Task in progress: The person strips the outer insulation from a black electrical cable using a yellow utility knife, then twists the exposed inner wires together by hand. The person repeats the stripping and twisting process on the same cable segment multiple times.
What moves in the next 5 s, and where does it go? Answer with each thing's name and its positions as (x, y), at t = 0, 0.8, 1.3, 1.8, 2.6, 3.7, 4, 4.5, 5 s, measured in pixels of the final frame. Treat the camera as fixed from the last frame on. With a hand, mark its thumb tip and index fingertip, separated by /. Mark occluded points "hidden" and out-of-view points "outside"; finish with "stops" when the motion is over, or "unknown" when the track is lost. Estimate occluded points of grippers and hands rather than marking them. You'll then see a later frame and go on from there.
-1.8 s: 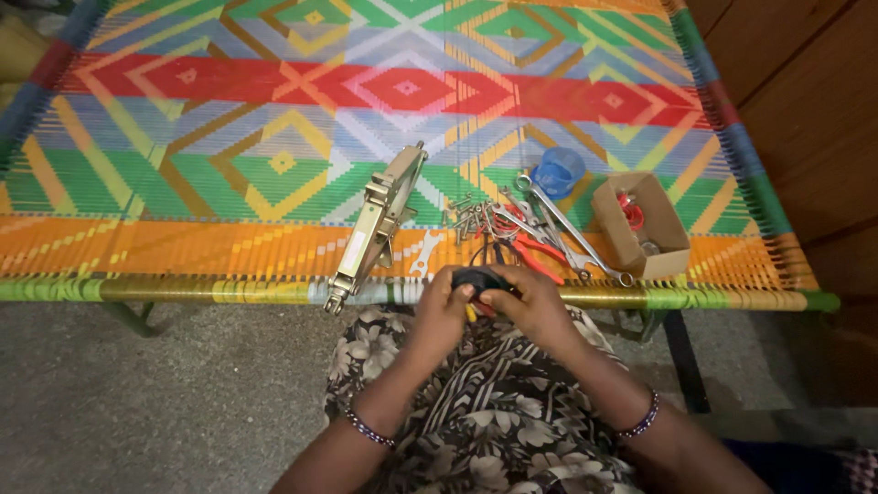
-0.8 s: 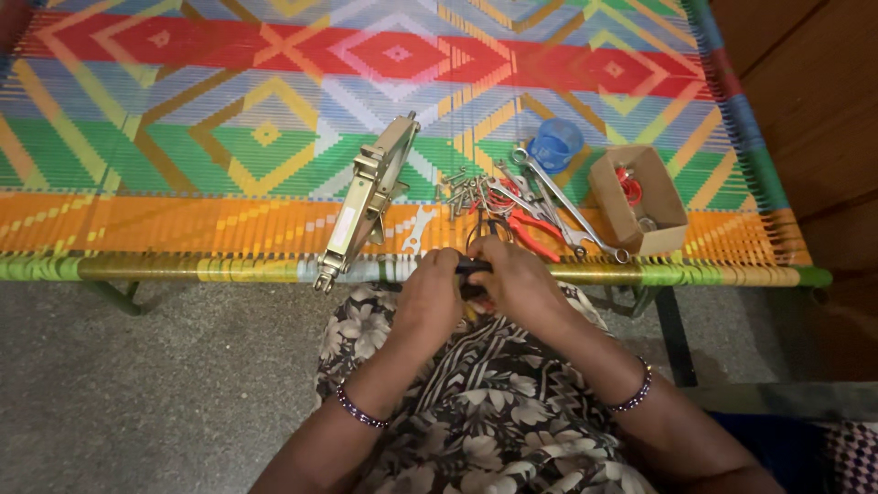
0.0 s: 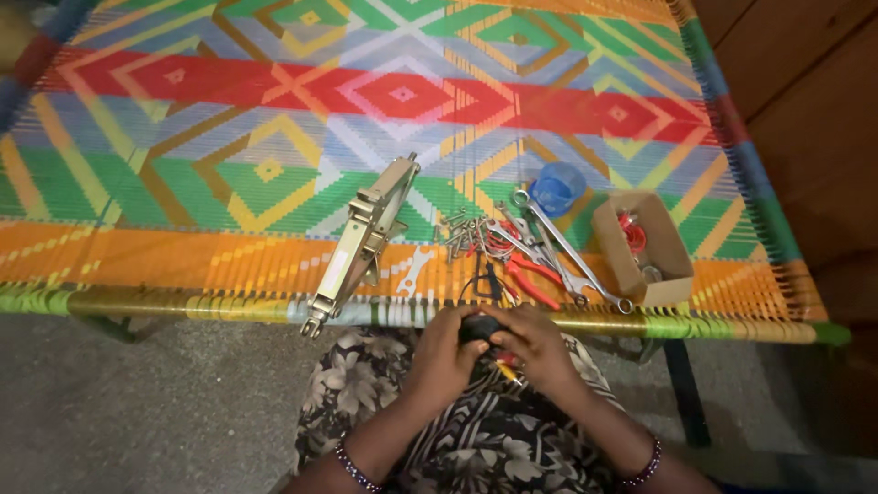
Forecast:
black coiled cable with yellow, red and white plugs: (480, 331) (478, 342) (468, 330) (466, 327) (474, 333) (464, 343) (442, 323) (430, 311) (453, 332)
left hand: (481, 342)/(470, 310) (461, 347)/(463, 334) (462, 325)/(463, 322) (455, 332)/(463, 321) (466, 335)/(474, 338) (456, 349)/(467, 336) (428, 331)/(428, 309) (419, 317)/(418, 306) (443, 336)/(450, 326)
right hand: (493, 339)/(484, 304) (499, 338)/(484, 315) (497, 341)/(485, 314) (482, 347)/(479, 330) (492, 346)/(483, 330) (491, 343)/(480, 317) (492, 337)/(483, 309) (486, 350)/(477, 314) (477, 350)/(468, 348)

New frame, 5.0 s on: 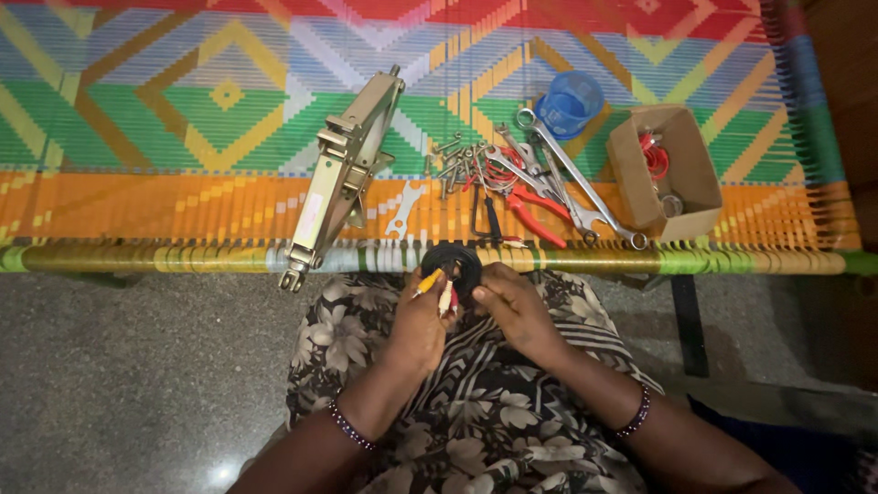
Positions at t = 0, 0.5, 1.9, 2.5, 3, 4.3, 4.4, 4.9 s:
black coiled cable with yellow, red and white plugs: (451, 270) (465, 277) (473, 290) (471, 295) (469, 289) (475, 282) stops
left hand: (441, 274)/(448, 263) (456, 285)/(459, 268) (456, 285)/(456, 248) (469, 296)/(459, 293) (464, 291)/(472, 289) (463, 282)/(458, 273) (466, 286)/(461, 271) (454, 275)/(465, 267)
right hand: (477, 290)/(467, 288) (493, 270)/(479, 272) (486, 294)/(482, 279) (479, 299)/(475, 282) (481, 297)/(466, 267) (481, 288)/(475, 269) (482, 288)/(473, 263) (484, 287)/(474, 253)

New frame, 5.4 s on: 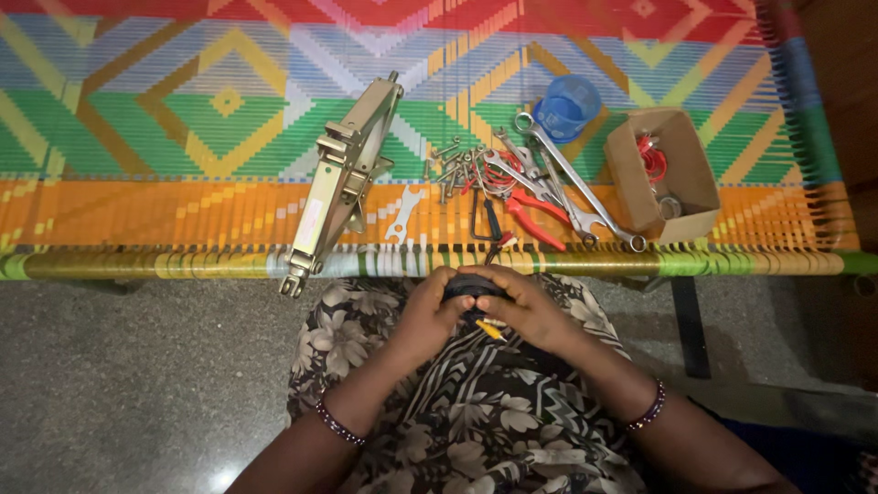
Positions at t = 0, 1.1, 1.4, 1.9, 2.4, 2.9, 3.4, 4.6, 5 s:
black coiled cable with yellow, red and white plugs: (473, 294) (480, 291) (475, 294) (475, 302) (472, 289) (470, 291) (469, 307) (442, 266) (444, 264)
left hand: (472, 298)/(466, 286) (459, 288)/(473, 283) (479, 308)/(467, 283) (472, 317)/(456, 304) (462, 291)/(456, 289) (464, 295)/(464, 276) (466, 313)/(458, 300) (422, 269)/(434, 263) (431, 268)/(446, 258)
right hand: (483, 302)/(468, 273) (497, 283)/(485, 272) (488, 292)/(477, 281) (477, 308)/(473, 285) (495, 292)/(483, 273) (484, 297)/(476, 280) (476, 314)/(465, 285) (480, 310)/(460, 292) (469, 315)/(461, 300)

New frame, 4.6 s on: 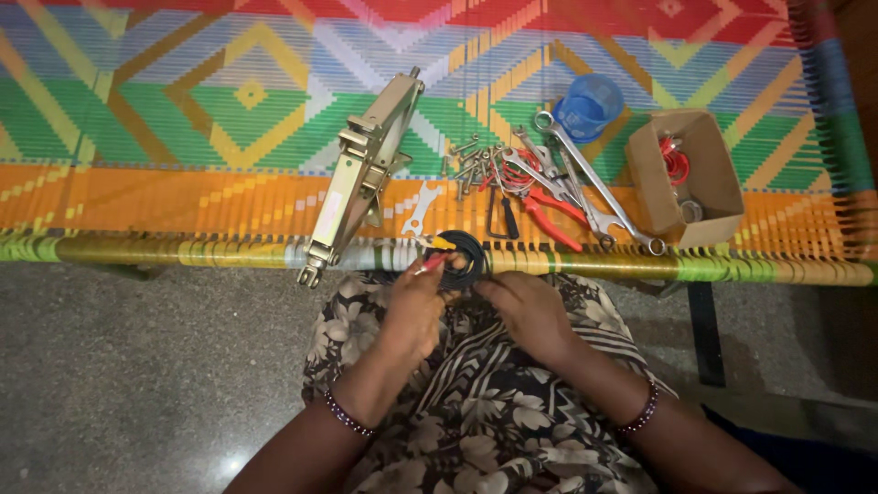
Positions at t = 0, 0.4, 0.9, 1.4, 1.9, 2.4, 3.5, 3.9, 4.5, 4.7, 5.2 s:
black coiled cable with yellow, red and white plugs: (460, 258) (461, 256) (472, 263) (473, 259) (475, 269) (466, 267) (517, 321) (482, 281) (483, 276) (491, 273) (484, 276)
left hand: (439, 261)/(451, 255) (448, 260)/(464, 251) (458, 263)/(475, 257) (465, 265)/(480, 257) (472, 274)/(483, 263) (460, 260)/(471, 264) (507, 325)/(508, 337) (472, 281)/(482, 271) (484, 299)/(486, 279) (483, 295)/(480, 270) (475, 287)/(479, 272)
right hand: (496, 302)/(477, 284) (485, 306)/(478, 291) (490, 303)/(496, 290) (492, 309)/(492, 295) (484, 316)/(496, 302) (476, 332)/(473, 298) (509, 291)/(513, 258) (518, 279)/(501, 256) (500, 293)/(498, 266) (504, 286)/(503, 270) (500, 287)/(501, 246)

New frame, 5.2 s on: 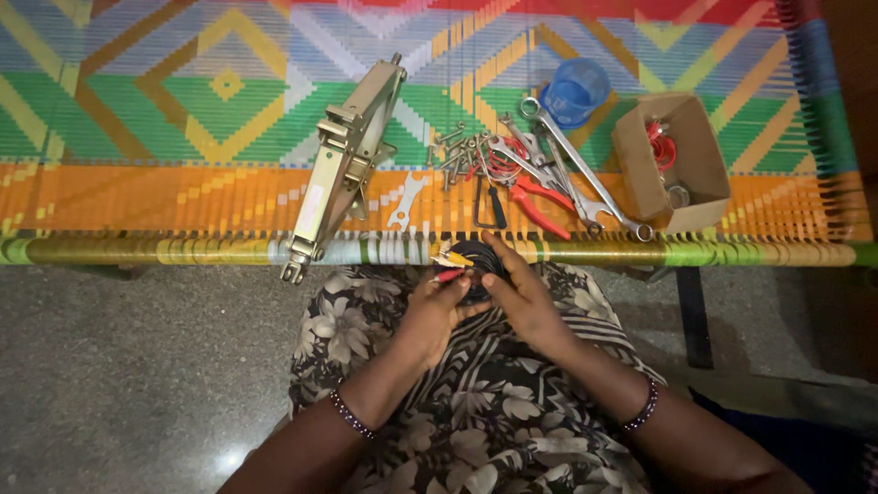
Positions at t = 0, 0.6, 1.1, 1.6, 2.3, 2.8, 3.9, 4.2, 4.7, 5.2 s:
black coiled cable with yellow, red and white plugs: (472, 268) (470, 270) (472, 264) (464, 267) (449, 257) (477, 269) (495, 268) (489, 288) (501, 278) (480, 293)
left hand: (464, 279)/(467, 263) (460, 279)/(462, 255) (472, 281)/(473, 265) (467, 279)/(470, 256) (450, 270)/(449, 256) (476, 285)/(479, 247) (450, 272)/(460, 261) (477, 293)/(486, 284) (459, 274)/(474, 273) (471, 280)/(480, 262)
right hand: (488, 279)/(489, 236) (494, 279)/(479, 249) (486, 283)/(484, 252) (515, 252)/(512, 247) (504, 309)/(479, 300) (486, 298)/(493, 226) (517, 277)/(506, 250) (504, 285)/(493, 261) (515, 276)/(494, 250) (502, 297)/(488, 271)

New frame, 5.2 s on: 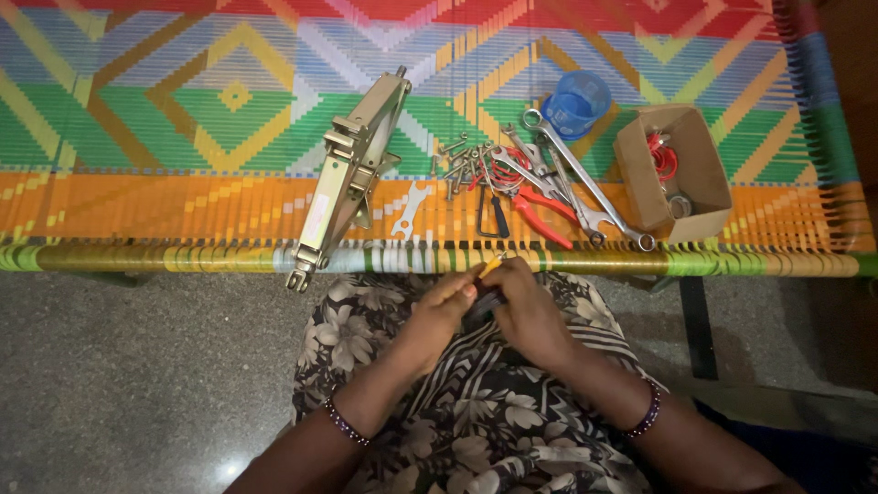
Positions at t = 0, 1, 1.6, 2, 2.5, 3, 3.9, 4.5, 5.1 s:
black coiled cable with yellow, red and white plugs: (483, 302) (474, 289) (478, 290) (480, 286) (475, 290) (463, 281) (501, 245) (471, 261) (468, 270)
left hand: (474, 289)/(484, 271) (468, 301)/(463, 259) (471, 295)/(466, 268) (474, 294)/(471, 280) (474, 297)/(470, 263) (458, 280)/(463, 260) (445, 260)/(435, 230) (463, 276)/(450, 261) (443, 270)/(449, 255)
right hand: (505, 306)/(491, 281) (489, 299)/(479, 270) (484, 299)/(471, 273) (492, 290)/(488, 270) (490, 300)/(485, 272) (500, 269)/(487, 257) (517, 261)/(515, 250) (500, 278)/(496, 259) (591, 230)/(619, 201)

